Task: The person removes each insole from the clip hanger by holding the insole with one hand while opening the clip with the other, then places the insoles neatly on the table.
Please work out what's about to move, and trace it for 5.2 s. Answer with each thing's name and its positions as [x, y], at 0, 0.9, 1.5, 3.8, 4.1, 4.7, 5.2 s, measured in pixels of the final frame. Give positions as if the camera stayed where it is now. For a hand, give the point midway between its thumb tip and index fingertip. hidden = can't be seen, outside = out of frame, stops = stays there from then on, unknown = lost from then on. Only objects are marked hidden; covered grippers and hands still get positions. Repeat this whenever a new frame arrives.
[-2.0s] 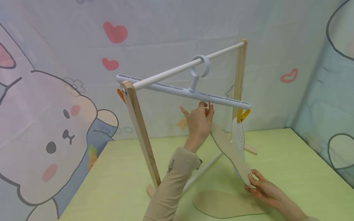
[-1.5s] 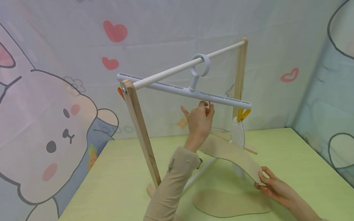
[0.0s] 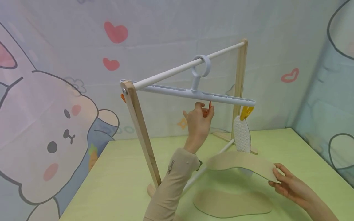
beige insole with blue underside: [241, 160] [242, 165] [242, 165] hidden [229, 178] [229, 181] [231, 183]
orange clip: [207, 111] [208, 111] [210, 111] [214, 112] stops
left hand: [206, 106] [208, 105] [210, 108] [204, 121] stops

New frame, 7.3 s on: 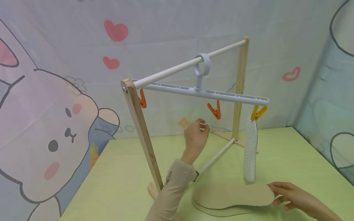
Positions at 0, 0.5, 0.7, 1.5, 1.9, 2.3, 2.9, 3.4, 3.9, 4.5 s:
right hand: [263, 182] [264, 184] [264, 183] [265, 185] [266, 186] [266, 178] [263, 167] [260, 156] [255, 152] [249, 154]

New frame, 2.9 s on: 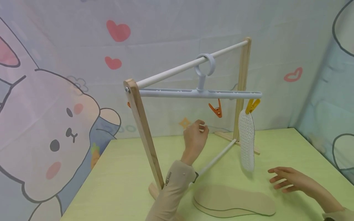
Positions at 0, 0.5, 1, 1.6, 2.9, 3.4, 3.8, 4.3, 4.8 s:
black and white insole: [247, 140] [247, 140] [247, 140] [247, 140] [253, 140] [261, 147] [264, 153] [271, 159] [268, 162]
left hand: [203, 124] [203, 124] [204, 125] [205, 125] [206, 126] [210, 127] [219, 128] [235, 128] [250, 128]
right hand: [265, 168] [262, 157] [257, 153] [251, 154] [248, 161] [249, 166] [246, 169] [247, 173] [245, 175]

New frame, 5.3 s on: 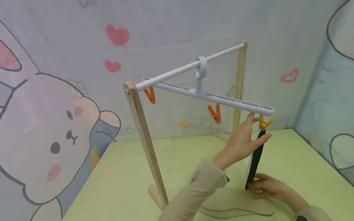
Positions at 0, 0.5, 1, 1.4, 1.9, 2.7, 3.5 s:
black and white insole: [255, 158] [255, 160] [256, 161] [257, 161] [261, 161] [266, 161] [271, 160]
left hand: [257, 120] [263, 122] [264, 126] [264, 128] [263, 123] [261, 122] [261, 122]
right hand: [243, 177] [244, 178] [244, 180] [245, 180] [255, 178] [261, 179] [269, 177]

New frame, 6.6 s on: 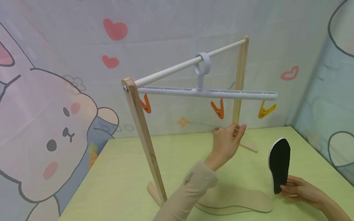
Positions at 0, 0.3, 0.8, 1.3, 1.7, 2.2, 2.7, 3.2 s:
black and white insole: [279, 165] [273, 164] [260, 166] [257, 164] [255, 165] [252, 166] [249, 165] [243, 169]
left hand: [238, 127] [234, 127] [229, 128] [226, 128] [226, 128] [223, 128] stops
right hand: [274, 178] [272, 179] [276, 177] [280, 175] [280, 172] [279, 168] [277, 164] [270, 162]

